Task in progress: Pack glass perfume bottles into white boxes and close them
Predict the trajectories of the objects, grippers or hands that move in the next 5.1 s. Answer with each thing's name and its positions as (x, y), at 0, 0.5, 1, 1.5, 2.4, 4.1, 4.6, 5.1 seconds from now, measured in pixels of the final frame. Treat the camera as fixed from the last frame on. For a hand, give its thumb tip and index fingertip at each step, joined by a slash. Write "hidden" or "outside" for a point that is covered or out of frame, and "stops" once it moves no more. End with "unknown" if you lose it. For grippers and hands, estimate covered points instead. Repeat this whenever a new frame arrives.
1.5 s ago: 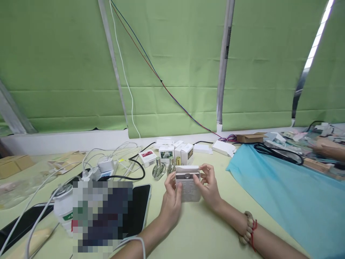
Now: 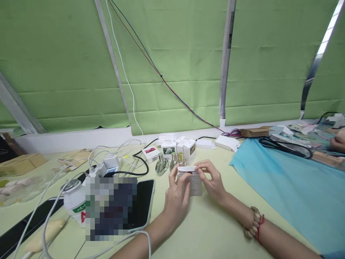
white printed perfume box: (191, 181) (191, 184) (191, 184) (190, 183) (204, 158) (194, 152) stops
left hand: (186, 183)/(190, 175) (188, 183)/(189, 178) (184, 181)/(188, 176) (185, 181)/(188, 174) (186, 184)/(181, 170) (192, 195)/(197, 189) (195, 197)/(201, 192) (191, 193)/(195, 191)
right hand: (200, 170)/(196, 169) (199, 175)/(192, 172) (200, 173)/(191, 172) (194, 178)/(192, 176) (205, 166)/(212, 148) (208, 149)/(207, 148) unknown

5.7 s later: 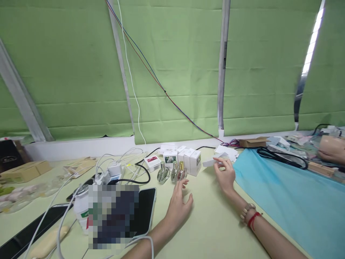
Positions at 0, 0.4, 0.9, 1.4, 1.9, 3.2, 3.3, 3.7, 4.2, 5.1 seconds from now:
plain white folding cardboard insert: (212, 161) (189, 179) (185, 182) (185, 184) (186, 189) (185, 190) (185, 190) (186, 191) (188, 194) (188, 195)
right hand: (216, 163)/(214, 159) (185, 197)/(179, 193) (198, 172)/(198, 170) (194, 175)/(196, 178) (191, 177)/(183, 182) (186, 188)/(184, 175) (186, 188)/(184, 175) (187, 187)/(185, 176) (190, 181)/(183, 180) (186, 195)/(181, 180)

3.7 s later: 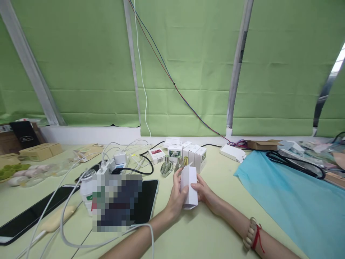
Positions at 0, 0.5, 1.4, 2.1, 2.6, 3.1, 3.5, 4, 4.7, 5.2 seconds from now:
plain white folding cardboard insert: (189, 186) (192, 189) (191, 191) (193, 188) (192, 189) (189, 192) (190, 196) (198, 179) (197, 182) (191, 176)
left hand: (188, 182)/(182, 169) (188, 181)/(184, 169) (192, 185)/(185, 169) (193, 186)/(179, 166) (193, 186)/(179, 167) (192, 185)/(182, 166) (194, 187)/(190, 168) (197, 194)/(197, 172) (202, 196)/(192, 170) (195, 188)/(182, 168)
right hand: (190, 183)/(188, 171) (194, 177)/(186, 175) (189, 191)/(184, 175) (194, 177)/(185, 175) (194, 177)/(185, 174) (189, 186)/(187, 169) (190, 187)/(194, 165) (202, 170)/(200, 167) (200, 176)/(201, 164) (202, 170)/(203, 169)

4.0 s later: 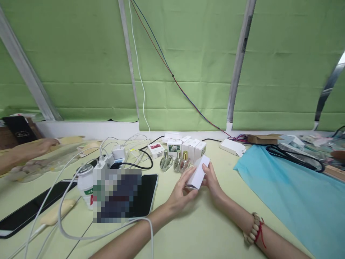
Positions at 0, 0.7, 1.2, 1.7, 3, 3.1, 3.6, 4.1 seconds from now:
plain white folding cardboard insert: (198, 173) (197, 176) (191, 170) (194, 172) (193, 171) (193, 171) (192, 171) (198, 175)
left hand: (197, 188)/(196, 167) (201, 189)/(191, 164) (194, 182)/(181, 162) (189, 187)/(185, 163) (189, 188)/(184, 163) (189, 188)/(184, 163) (192, 186)/(182, 163) (197, 192)/(192, 165)
right hand: (202, 164)/(199, 161) (199, 171)/(200, 158) (201, 164)/(202, 163) (200, 164)/(200, 159) (201, 163)/(199, 162) (201, 163)/(199, 162) (204, 161)/(201, 157) (193, 177)/(194, 159)

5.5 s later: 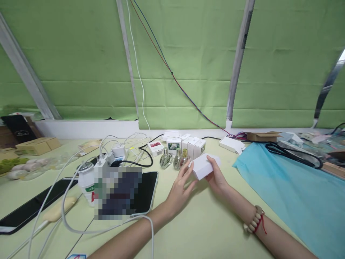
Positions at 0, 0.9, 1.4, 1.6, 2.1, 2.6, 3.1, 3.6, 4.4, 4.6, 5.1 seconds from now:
plain white folding cardboard insert: (204, 166) (198, 169) (193, 165) (194, 165) (195, 165) (194, 166) (194, 165) (196, 170) stops
left hand: (195, 180)/(194, 163) (199, 185)/(189, 160) (195, 180)/(184, 159) (195, 181)/(185, 159) (195, 182)/(186, 160) (196, 182)/(186, 160) (191, 174)/(187, 160) (185, 174)/(191, 162) (197, 182)/(193, 164) (198, 185)/(193, 163) (200, 189)/(194, 164)
right hand: (207, 156)/(204, 158) (195, 169)/(196, 161) (203, 158)/(205, 157) (204, 159)/(208, 156) (202, 158)/(199, 161) (199, 161)/(198, 163) (196, 164)/(202, 153) (194, 167)/(200, 154) (197, 169)/(197, 156) (198, 170)/(196, 160) (195, 170)/(198, 154)

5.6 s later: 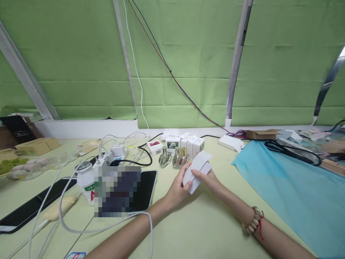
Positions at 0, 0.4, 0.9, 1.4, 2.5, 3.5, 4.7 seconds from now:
plain white folding cardboard insert: (197, 170) (195, 169) (193, 170) (192, 167) (192, 168) (193, 168) (187, 168)
left hand: (193, 179)/(192, 163) (193, 176)/(190, 161) (187, 170)/(187, 159) (184, 168)/(184, 158) (190, 172)/(186, 158) (191, 174)/(184, 158) unknown
right hand: (192, 170)/(196, 154) (197, 162)/(200, 156) (205, 155)/(198, 161) (201, 159)/(197, 150) (200, 160)/(195, 154) (201, 159)/(195, 153) (189, 177)/(192, 151)

